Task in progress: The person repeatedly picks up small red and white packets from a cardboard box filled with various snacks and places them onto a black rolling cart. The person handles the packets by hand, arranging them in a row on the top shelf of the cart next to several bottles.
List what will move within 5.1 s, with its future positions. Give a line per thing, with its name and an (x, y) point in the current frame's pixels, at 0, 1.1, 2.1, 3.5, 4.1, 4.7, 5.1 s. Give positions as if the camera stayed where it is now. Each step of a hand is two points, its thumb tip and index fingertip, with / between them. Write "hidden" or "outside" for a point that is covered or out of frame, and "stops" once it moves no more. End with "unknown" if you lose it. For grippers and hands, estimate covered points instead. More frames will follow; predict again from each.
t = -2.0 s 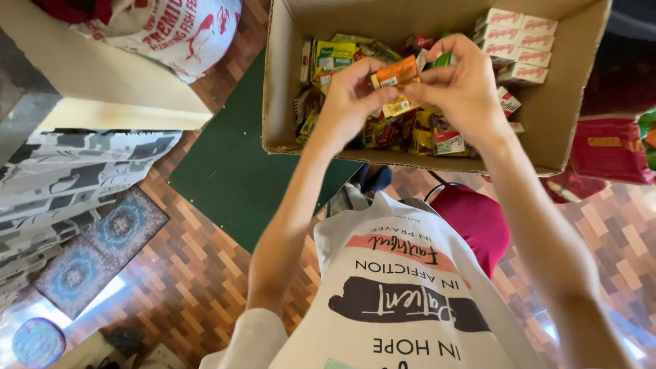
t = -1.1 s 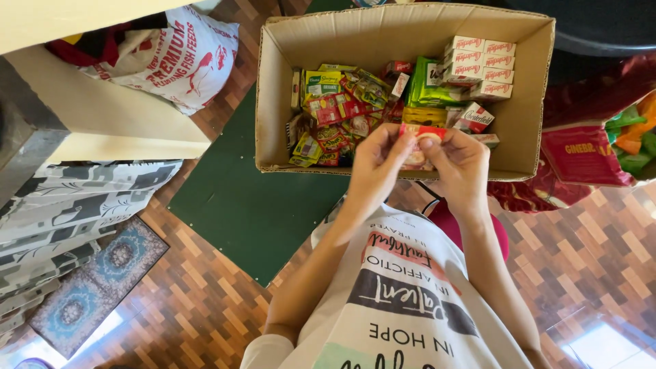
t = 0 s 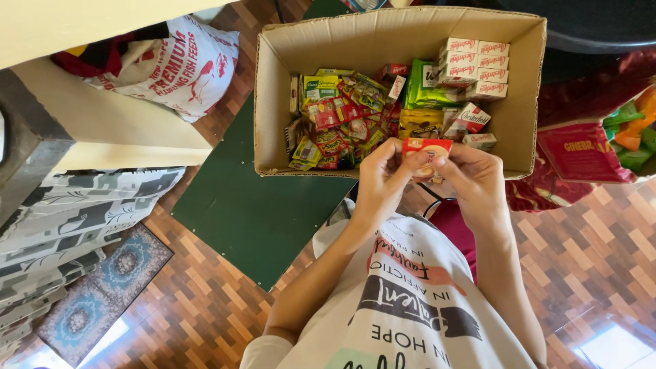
red and white Coffee-mate packet: (425, 157) (471, 175) (571, 131) hidden hidden hidden hidden
left hand: (422, 157)/(420, 157) (462, 177)/(464, 172) (544, 126)/(551, 114) unknown
right hand: (437, 158)/(429, 149) (475, 181)/(465, 179) (582, 139)/(608, 132) unknown

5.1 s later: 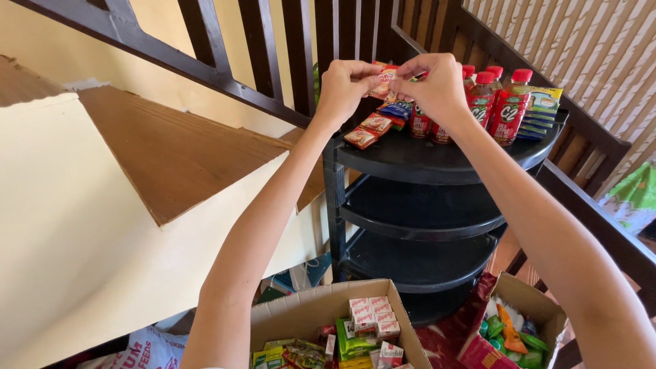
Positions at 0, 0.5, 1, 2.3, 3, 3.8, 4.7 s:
red and white Coffee-mate packet: (384, 82) (366, 110) (361, 131) (365, 132) (367, 121) hidden hidden
left hand: (378, 78)/(380, 69) (366, 105)/(363, 99) (361, 128)/(360, 125) (359, 121)/(357, 119) (343, 198)/(342, 195) (301, 319)/(301, 317) (288, 327)/(294, 308)
right hand: (392, 81)/(398, 76) (376, 111)/(378, 107) (368, 131)/(370, 130) (382, 127)/(382, 127) (348, 198)/(348, 193) (306, 319)/(305, 314) (319, 355)/(312, 348)

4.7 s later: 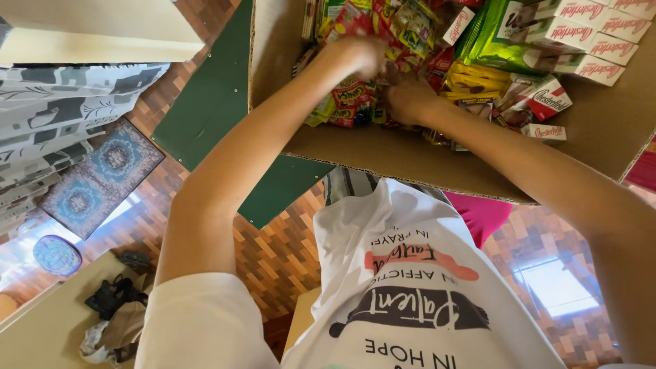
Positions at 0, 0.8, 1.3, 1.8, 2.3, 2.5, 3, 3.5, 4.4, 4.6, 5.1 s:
red and white Coffee-mate packet: hidden (409, 19) (469, 65) (480, 117) (459, 195) (459, 216) (466, 206) (485, 199) (561, 228) (581, 236) outside
left hand: (365, 59)/(385, 25) (400, 16)/outside (454, 84)/(452, 63) (467, 135)/(465, 126) (452, 208)/(454, 198) (454, 221)/(459, 202) (458, 211)/(435, 163) (469, 212)/(462, 179) (538, 247)/(568, 219) (561, 251)/(600, 220) outside
right hand: (390, 111)/(385, 94) (433, 74)/(429, 52) (484, 78)/(490, 73) (484, 125)/(474, 116) (475, 196)/(472, 184) (478, 204)/(474, 205) (484, 211)/(507, 175) (495, 205)/(532, 192) (561, 253)/(584, 219) (585, 266)/(609, 227) outside

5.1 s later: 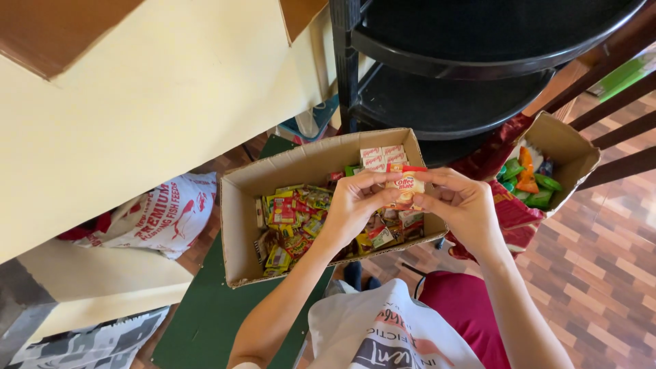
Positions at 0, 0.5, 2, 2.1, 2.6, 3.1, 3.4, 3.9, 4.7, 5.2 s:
red and white Coffee-mate packet: (405, 187) (428, 122) hidden hidden outside outside outside outside outside outside
left hand: (396, 193)/(401, 176) (412, 134)/(417, 106) outside outside outside outside outside outside outside outside
right hand: (419, 199)/(414, 175) (439, 139)/(440, 111) outside outside outside outside outside outside outside outside

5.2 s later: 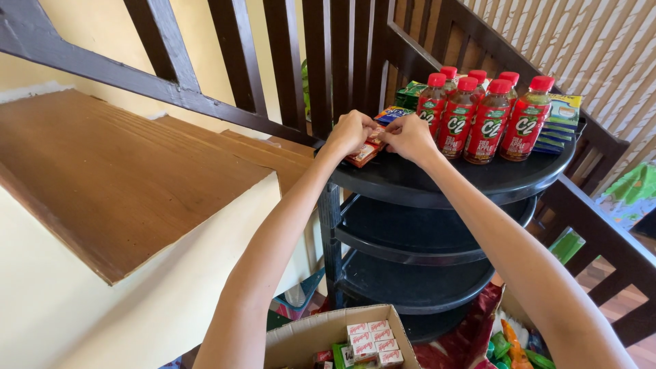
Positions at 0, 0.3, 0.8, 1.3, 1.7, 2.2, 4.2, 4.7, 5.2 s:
left hand: (370, 128)/(375, 126) (372, 128)/(374, 125) (378, 125)/(377, 116) (353, 219)/(353, 215) (315, 294)/(314, 289) (295, 322)/(295, 319) unknown
right hand: (379, 135)/(385, 136) (382, 133)/(385, 133) (383, 134)/(385, 127) (357, 221)/(359, 218) (323, 296)/(320, 290) (302, 325)/(301, 320) (304, 321)/(295, 310) (313, 326)/(289, 310) (302, 365)/(292, 350)

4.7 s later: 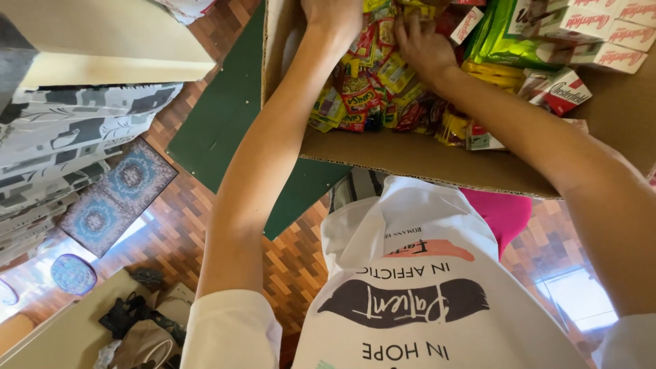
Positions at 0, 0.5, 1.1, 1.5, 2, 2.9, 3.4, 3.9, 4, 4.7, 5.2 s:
right hand: (423, 53)/(400, 13) (389, 99)/(384, 75) (404, 47)/(411, 2) (396, 41)/(412, 30) (404, 45)/(401, 15) (415, 119)/(410, 113) (406, 128)/(400, 123) (404, 119)/(389, 98) (403, 122)/(384, 96) (439, 69)/(429, 47) (407, 122)/(396, 114)

